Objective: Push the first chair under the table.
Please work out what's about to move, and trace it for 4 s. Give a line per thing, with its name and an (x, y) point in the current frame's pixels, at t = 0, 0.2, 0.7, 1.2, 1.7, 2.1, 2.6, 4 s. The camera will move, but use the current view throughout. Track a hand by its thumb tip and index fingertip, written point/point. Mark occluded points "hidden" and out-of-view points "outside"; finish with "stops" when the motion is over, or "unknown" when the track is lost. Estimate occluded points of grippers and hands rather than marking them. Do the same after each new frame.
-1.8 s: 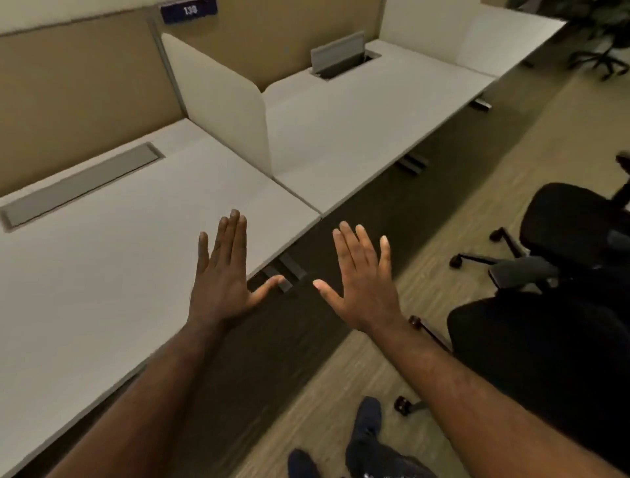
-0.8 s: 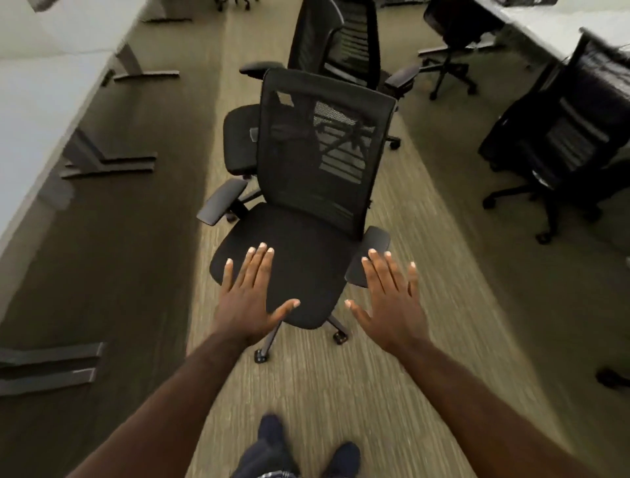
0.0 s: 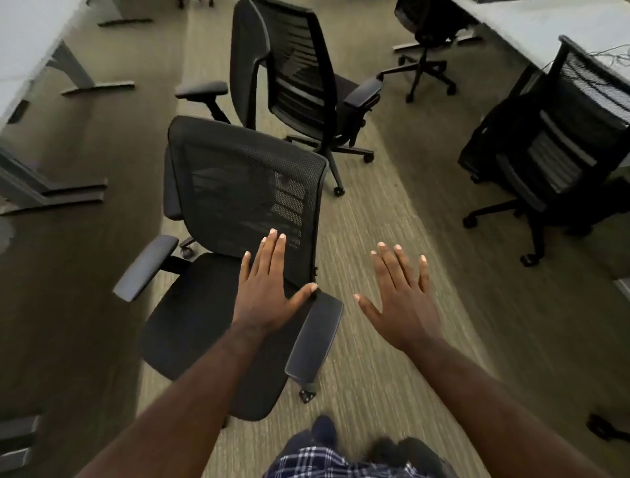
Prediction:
black mesh-back office chair: (236, 261) (236, 261) (236, 261) (236, 261) (236, 261) (241, 259) (235, 272) outside
left hand: (314, 282)/(279, 235) (323, 240)/(282, 205) (323, 173)/(270, 160) (284, 140)/(228, 144) (272, 133)/(220, 159) (283, 147)/(245, 160) (268, 162)/(230, 176) outside
right hand: (360, 294)/(378, 254) (372, 250)/(382, 215) (374, 168)/(367, 138) (308, 135)/(289, 105) (241, 128)/(203, 113) (225, 141)/(195, 147) (213, 153)/(192, 166) outside

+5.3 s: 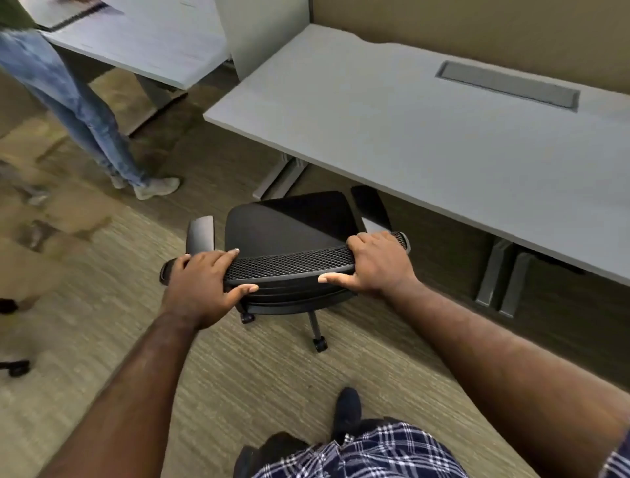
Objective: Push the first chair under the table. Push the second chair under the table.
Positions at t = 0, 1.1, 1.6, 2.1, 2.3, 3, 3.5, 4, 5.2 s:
black mesh-back office chair: (290, 258) (229, 175) (224, 171) (221, 176) (302, 213) stops
left hand: (252, 280)/(233, 250) (181, 153)/(185, 123) (187, 154)/(187, 127) (184, 152)/(185, 122) (210, 155)/(217, 120) (440, 428)/(492, 374) outside outside unknown
right hand: (318, 273)/(353, 254) (221, 165)/(263, 174) (221, 168)/(263, 173) (239, 173)/(288, 155) (253, 187)/(306, 158) outside outside unknown

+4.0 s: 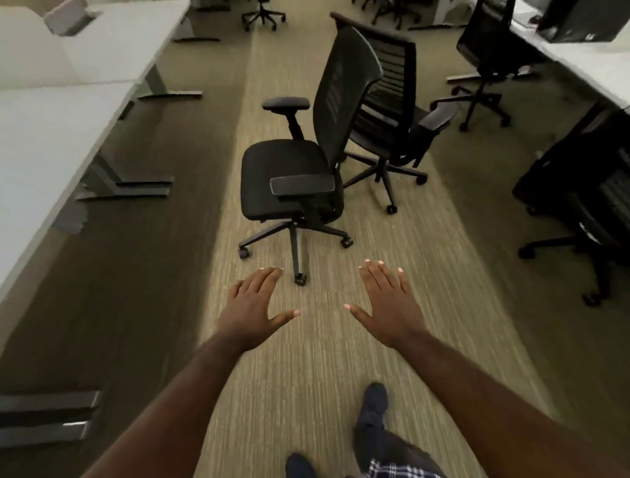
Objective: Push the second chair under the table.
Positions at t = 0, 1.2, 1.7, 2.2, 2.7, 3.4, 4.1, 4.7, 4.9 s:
black mesh-back office chair: (310, 166) (310, 166) (310, 166) (300, 161) (295, 163) (263, 167) (214, 182) (179, 205) (163, 217)
left hand: (301, 306)/(283, 263) (359, 86)/(336, 67) (361, 59)/(336, 52) (380, 53)/(352, 53) (365, 60)/(356, 70) (315, 72)/(303, 88) (242, 91)/(228, 106) (189, 109)/(167, 130) (167, 120)/(141, 142)
right hand: (353, 300)/(366, 260) (402, 97)/(405, 68) (380, 59)/(372, 32) (358, 56)/(340, 47) (345, 54)/(331, 46) (304, 64)/(298, 57) (238, 75)/(229, 71) (188, 91)/(179, 88) (171, 103)/(161, 100)

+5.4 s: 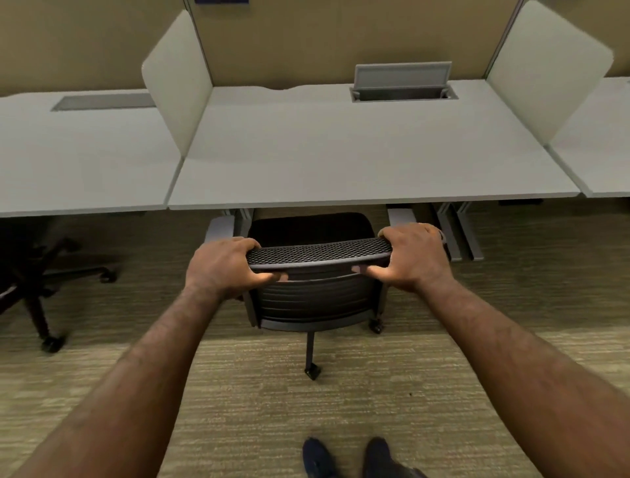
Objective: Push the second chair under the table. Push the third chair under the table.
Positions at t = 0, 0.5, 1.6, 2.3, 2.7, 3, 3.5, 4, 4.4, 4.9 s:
black mesh-back office chair: (315, 271) (293, 251) (332, 262) stops
left hand: (285, 273)/(258, 248) (257, 243)/(236, 224) (239, 233)/(235, 187) (433, 407)/(462, 324) outside outside unknown
right hand: (357, 265)/(380, 241) (320, 228)/(348, 215) (298, 233)/(337, 196) outside outside unknown

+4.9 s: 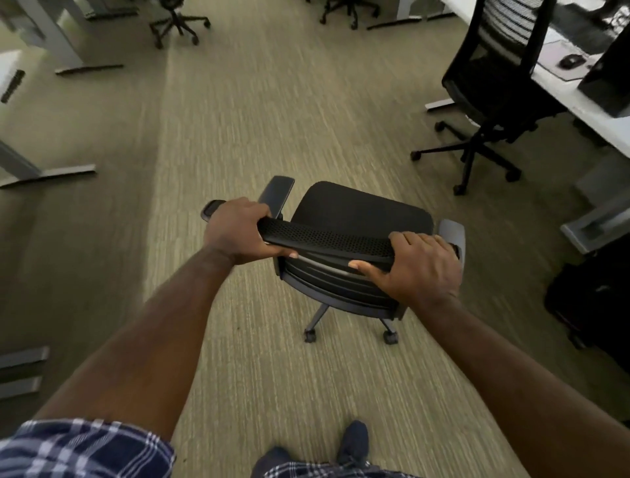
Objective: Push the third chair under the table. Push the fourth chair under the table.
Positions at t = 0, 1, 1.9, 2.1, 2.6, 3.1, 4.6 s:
black mesh-back office chair: (349, 246) (207, 195) (86, 167) (58, 164) outside outside outside
left hand: (296, 252)/(263, 229) (152, 178)/(125, 180) (36, 133)/(5, 152) (8, 126)/outside outside outside outside
right hand: (353, 259)/(395, 251) (195, 158)/(227, 145) (70, 108)/(85, 101) (43, 103)/(57, 97) outside outside outside

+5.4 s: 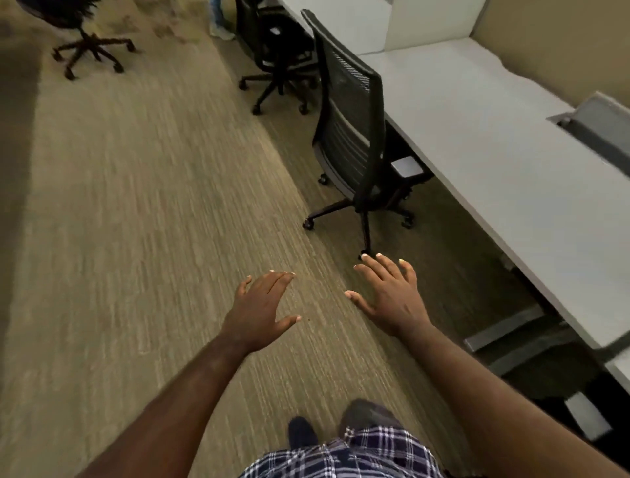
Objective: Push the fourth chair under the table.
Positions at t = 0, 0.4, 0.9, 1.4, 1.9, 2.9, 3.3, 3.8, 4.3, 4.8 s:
black mesh-back office chair: (274, 44) (274, 44) (274, 44) (274, 44) (274, 44) (274, 44) (274, 44) (267, 48) (267, 52) (272, 58)
left hand: (299, 319)/(291, 275) (239, 219)/(226, 195) (206, 121)/(189, 108) (161, 60)/(148, 52) (161, 17)/(153, 13) outside outside outside outside outside
right hand: (349, 292)/(357, 265) (287, 188)/(293, 178) (248, 96)/(253, 95) (203, 46)/(210, 44) (195, 10)/(201, 7) outside outside outside outside outside

